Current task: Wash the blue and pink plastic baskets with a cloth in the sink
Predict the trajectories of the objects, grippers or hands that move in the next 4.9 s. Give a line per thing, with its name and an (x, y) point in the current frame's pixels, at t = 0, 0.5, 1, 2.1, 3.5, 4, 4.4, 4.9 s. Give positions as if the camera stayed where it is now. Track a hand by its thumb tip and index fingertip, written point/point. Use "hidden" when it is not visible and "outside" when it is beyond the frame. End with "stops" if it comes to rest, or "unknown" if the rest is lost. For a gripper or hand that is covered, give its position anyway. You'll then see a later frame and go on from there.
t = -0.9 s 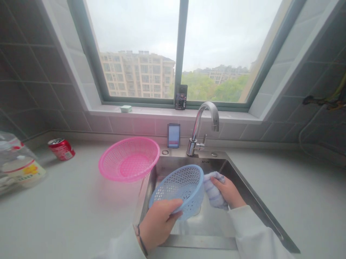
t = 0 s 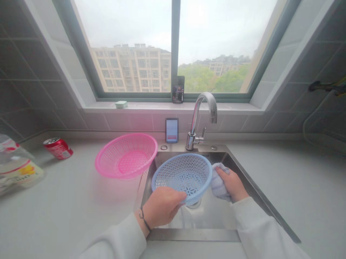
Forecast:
blue perforated plastic basket: (183, 179) (185, 180) (183, 181) (190, 184) (185, 183) (188, 187) (183, 190) (182, 186)
white striped cloth: (219, 181) (223, 183) (222, 181) (213, 170) (205, 171) (214, 170) (202, 179) (194, 185)
left hand: (182, 203)/(183, 203) (183, 206)/(184, 207) (182, 204)/(180, 205) (179, 176)/(173, 188) (176, 172)/(169, 185) (177, 175)/(177, 180) (180, 176)/(172, 186) (179, 175)/(173, 185)
right hand: (215, 168)/(216, 172) (218, 168)/(218, 173) (215, 167)/(216, 171) (211, 158)/(214, 166) (204, 162)/(208, 170) (215, 158)/(216, 166) (202, 166)/(206, 174) (193, 173)/(199, 179)

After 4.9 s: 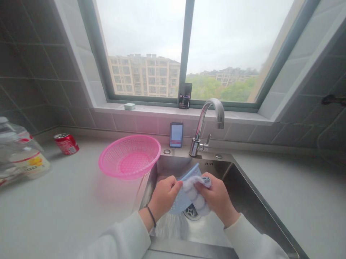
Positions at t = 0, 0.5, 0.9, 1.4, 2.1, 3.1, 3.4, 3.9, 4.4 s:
blue perforated plastic basket: (184, 193) (183, 191) (188, 192) (189, 193) (191, 194) (188, 194) (191, 195) (188, 191) (187, 189)
white striped cloth: (197, 193) (198, 194) (209, 185) (211, 185) (218, 180) (208, 185) (214, 181) (213, 181) (211, 182)
right hand: (196, 180)/(202, 188) (198, 180)/(204, 187) (208, 176)/(212, 183) (210, 175)/(214, 183) (218, 168)/(220, 176) (206, 174)/(210, 181) (212, 170)/(215, 178) (212, 170)/(215, 178) (209, 172)/(214, 180)

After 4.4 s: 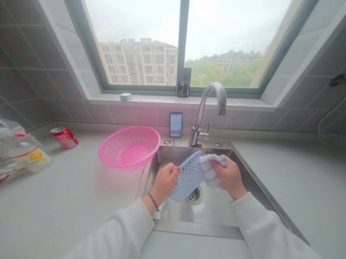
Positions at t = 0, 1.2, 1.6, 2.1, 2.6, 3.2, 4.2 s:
blue perforated plastic basket: (188, 177) (186, 171) (195, 179) (193, 182) (188, 175) (187, 177) (183, 169)
white striped cloth: (211, 169) (196, 182) (224, 167) (217, 168) (208, 172) (209, 174) (197, 185)
left hand: (180, 166)/(175, 177) (182, 168)/(176, 178) (185, 175)/(176, 182) (184, 182)/(189, 181) (183, 172)/(178, 179) (181, 164)/(175, 173) (174, 165)/(174, 168)
right hand: (210, 160)/(214, 168) (197, 172)/(203, 177) (225, 154)/(227, 161) (218, 156)/(219, 161) (209, 161)/(212, 167) (210, 163)/(212, 169) (196, 180)/(203, 186)

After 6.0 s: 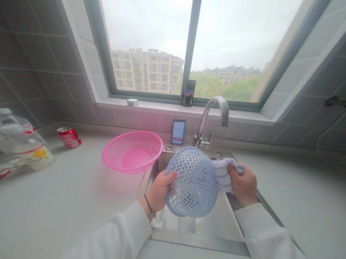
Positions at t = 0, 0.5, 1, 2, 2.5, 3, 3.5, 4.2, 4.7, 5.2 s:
blue perforated plastic basket: hidden hidden hidden (195, 187) (194, 188) (193, 188) (195, 188) (190, 183) (190, 182) (188, 179)
white striped cloth: (224, 175) (227, 176) (225, 176) (228, 174) (224, 175) (222, 175) (226, 175) (209, 186) (214, 181) (210, 181)
right hand: (224, 163)/(225, 169) (227, 164)/(228, 170) (226, 164)/(228, 172) (229, 162)/(232, 170) (226, 162)/(228, 170) (223, 162)/(225, 171) (226, 162)/(228, 170) (211, 171)/(214, 179) (215, 169)/(218, 176) (212, 172)/(215, 179)

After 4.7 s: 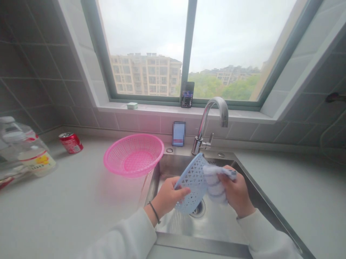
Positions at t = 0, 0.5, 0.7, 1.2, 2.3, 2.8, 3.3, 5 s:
blue perforated plastic basket: (192, 184) (190, 182) (187, 179) (185, 178) (185, 176) (185, 175) (185, 175) (197, 185)
white striped cloth: (216, 183) (212, 182) (206, 190) (198, 193) (216, 180) (219, 178) (222, 178) (226, 176)
left hand: (194, 190)/(187, 191) (184, 177)/(182, 179) (181, 174)/(180, 176) (180, 172)/(179, 174) (170, 168)/(173, 167) (167, 166)/(172, 168) (165, 166)/(172, 165) (195, 191)/(186, 195)
right hand: (217, 170)/(220, 177) (214, 173)/(217, 180) (208, 178)/(212, 185) (198, 187)/(204, 193) (216, 169)/(219, 177) (220, 167)/(223, 175) (224, 167)/(226, 173) (231, 166)/(228, 169)

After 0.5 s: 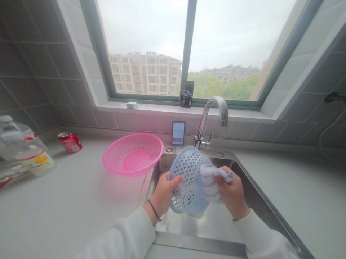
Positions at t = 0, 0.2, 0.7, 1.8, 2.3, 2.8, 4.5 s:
blue perforated plastic basket: (190, 181) (187, 179) (185, 178) (184, 176) (185, 175) (185, 174) (196, 185)
white striped cloth: (212, 182) (206, 190) (197, 192) (216, 179) (219, 178) (221, 178) (225, 176)
left hand: (183, 177)/(181, 178) (181, 174)/(180, 176) (179, 172)/(178, 173) (170, 167)/(172, 167) (167, 166)/(172, 167) (165, 165)/(171, 164) (195, 190)/(186, 194)
right hand: (214, 173)/(217, 180) (207, 178)/(211, 184) (198, 187)/(204, 192) (216, 169)/(219, 177) (220, 167)/(223, 175) (223, 167)/(225, 172) (230, 166)/(228, 169)

